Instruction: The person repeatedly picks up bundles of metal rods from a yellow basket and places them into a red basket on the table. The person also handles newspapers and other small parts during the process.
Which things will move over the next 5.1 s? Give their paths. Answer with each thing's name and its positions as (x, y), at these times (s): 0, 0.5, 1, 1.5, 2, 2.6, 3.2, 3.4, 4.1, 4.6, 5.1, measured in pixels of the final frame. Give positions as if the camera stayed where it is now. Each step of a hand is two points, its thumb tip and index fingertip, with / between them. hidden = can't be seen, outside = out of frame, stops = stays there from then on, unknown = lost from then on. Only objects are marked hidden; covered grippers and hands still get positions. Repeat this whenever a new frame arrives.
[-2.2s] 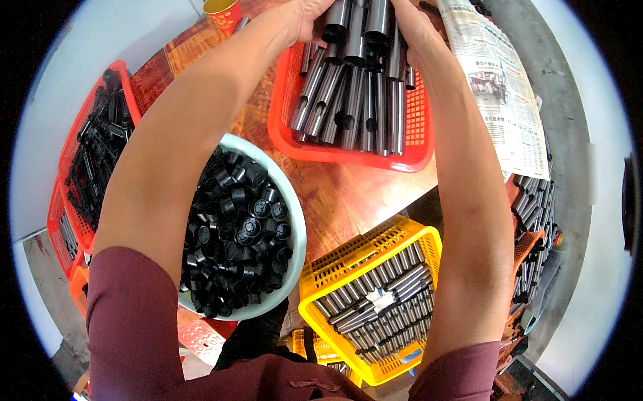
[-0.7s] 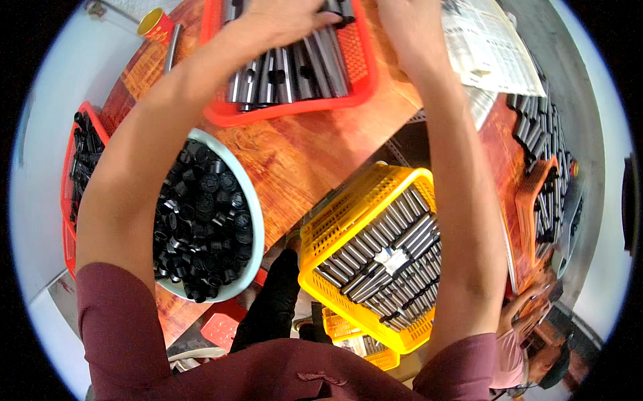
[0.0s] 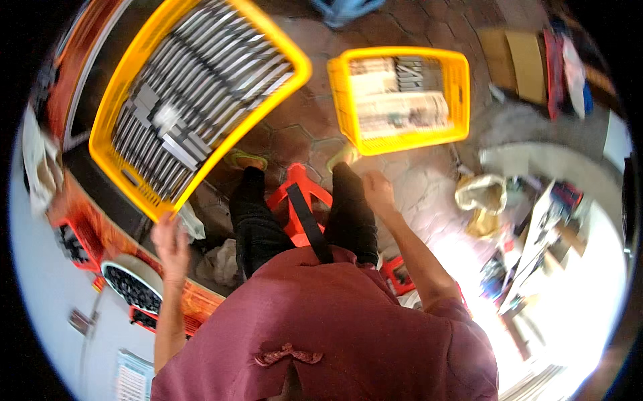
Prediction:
bundle of metal rods: (408, 75) (408, 75) (408, 75) (408, 75) (411, 100) (403, 94) (406, 98) (406, 98) (407, 93) (402, 93) (399, 98)
folded newspaper: (400, 112) (400, 112) (414, 121) (427, 132) stops
left hand: (179, 232)/(175, 221) (364, 141)/(367, 132) (377, 127)/(373, 117) (391, 127)/(389, 120) (410, 76)/(409, 58) (413, 75)/(413, 66) (419, 94)/(416, 87) (419, 95)/(417, 93) (422, 89)/(418, 90) (416, 87)/(411, 89) (408, 95)/(399, 97)
right hand: (363, 178)/(363, 175) (393, 160)/(389, 159) (401, 110)/(401, 106) (410, 118)/(410, 117) (417, 113)/(412, 125) (412, 108)/(413, 119) (415, 103)/(415, 105) (417, 100)/(419, 103) (422, 95)/(422, 94) (418, 94)/(415, 93) (408, 100)/(402, 99)

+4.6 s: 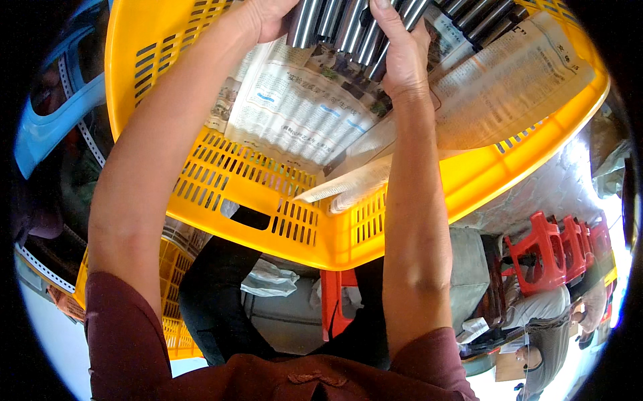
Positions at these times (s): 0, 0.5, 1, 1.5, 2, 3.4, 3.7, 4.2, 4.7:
bundle of metal rods: (347, 25) (229, 229) outside outside (205, 390) (203, 356) stops
left hand: outside (260, 144)/(282, 126) outside outside (203, 382)/(200, 374) (208, 350)/(216, 351) (209, 353)/(214, 351) (213, 357)/(215, 353) (220, 354)/(223, 351)
right hand: outside (290, 146)/(313, 104) outside outside (199, 381)/(196, 370) (193, 348)/(186, 345) (188, 347)/(183, 346) (187, 347)/(182, 345) (187, 358)/(179, 354)

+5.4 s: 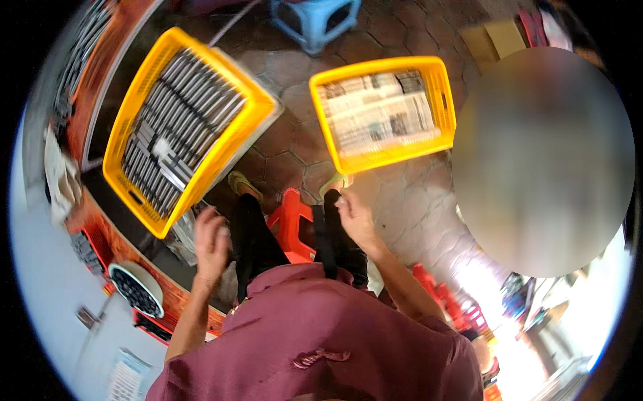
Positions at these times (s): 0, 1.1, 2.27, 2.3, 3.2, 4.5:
bundle of metal rods: (410, 82) hidden (421, 109) (422, 110) (420, 108) (410, 100)
folded newspaper: (384, 125) (410, 125) (375, 107) stops
left hand: (220, 232)/(218, 221) (381, 124)/(380, 112) (418, 86)/(415, 76) (418, 86)/(416, 75) (428, 103)/(418, 91) (405, 103)/(391, 99)
right hand: (339, 200)/(339, 192) (406, 127)/(409, 121) (427, 126)/(426, 133) (426, 125)/(426, 133) (428, 107)/(428, 112) (405, 106)/(398, 105)

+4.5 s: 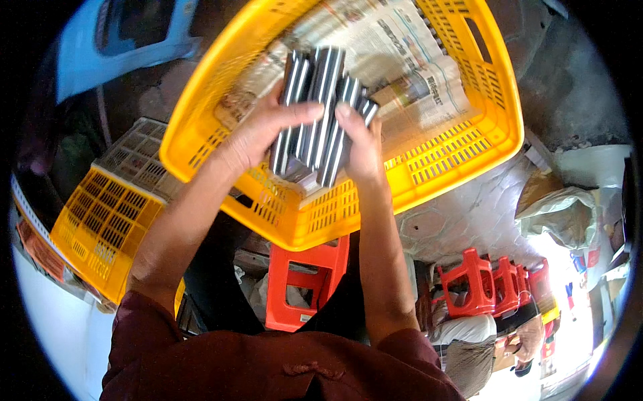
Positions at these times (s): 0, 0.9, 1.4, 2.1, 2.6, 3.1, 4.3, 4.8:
bundle of metal rods: (320, 115) outside outside (145, 371) (124, 359) (142, 347) (143, 331) (107, 327)
left hand: (321, 113)/(312, 85) outside/(215, 400) outside (141, 380)/(135, 357) (121, 368)/(120, 344) (134, 354)/(135, 335) (132, 339)/(142, 320) (103, 332)/(107, 314)
right hand: (338, 107)/(330, 98) outside outside (137, 373)/(136, 354) (116, 361)/(119, 348) (134, 344)/(139, 333) (136, 327)/(143, 315) (102, 328)/(106, 318)

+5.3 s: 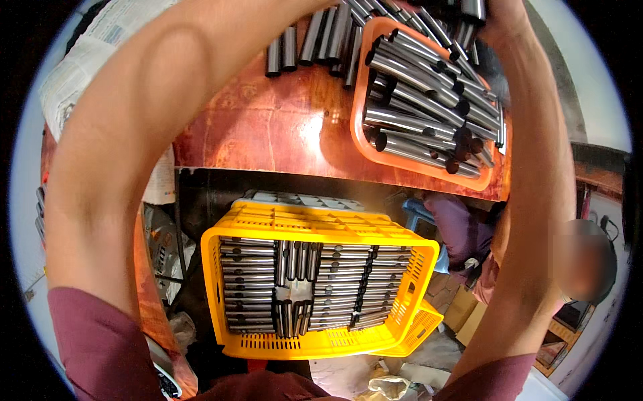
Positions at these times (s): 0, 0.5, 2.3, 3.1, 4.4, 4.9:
folded newspaper: (402, 336) (402, 336) (402, 336) (402, 336) (413, 353) (422, 373)

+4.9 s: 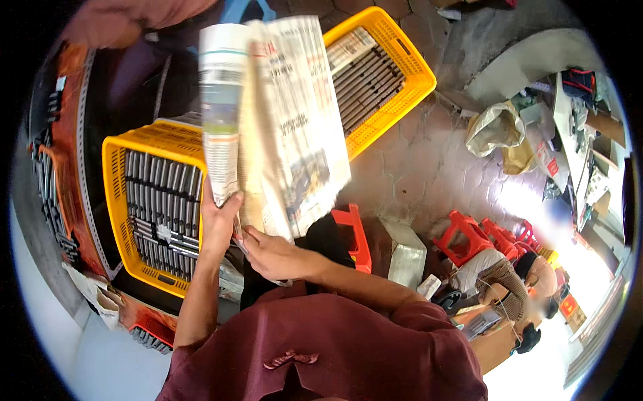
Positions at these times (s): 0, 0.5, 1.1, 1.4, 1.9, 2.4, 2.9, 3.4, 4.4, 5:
folded newspaper: (276, 130) (110, 229) (124, 352) (122, 347) (92, 325) (95, 316) (95, 316) hidden hidden hidden
bundle of metal rods: (352, 105) (352, 105) (352, 105) (352, 105) (352, 105) (352, 105) (352, 105) (352, 105) (308, 111) (315, 112)
left hand: (231, 198)/(219, 175) (142, 277)/(142, 256) (164, 336)/(159, 322) (128, 324)/(128, 320) (96, 306)/(99, 302) (116, 267)/(112, 262) (224, 235)/(219, 223) (292, 117)/(291, 112) (279, 93)/(274, 81) (300, 105)/(298, 91)
right hand: (256, 255)/(239, 229) (211, 211)/(205, 198) (145, 331)/(131, 319) (137, 318)/(120, 301) (353, 252)/(367, 241) (368, 246)/(370, 245) (374, 196)/(373, 196) (321, 149)/(324, 149) (315, 136)/(331, 148) (314, 125)/(324, 126)

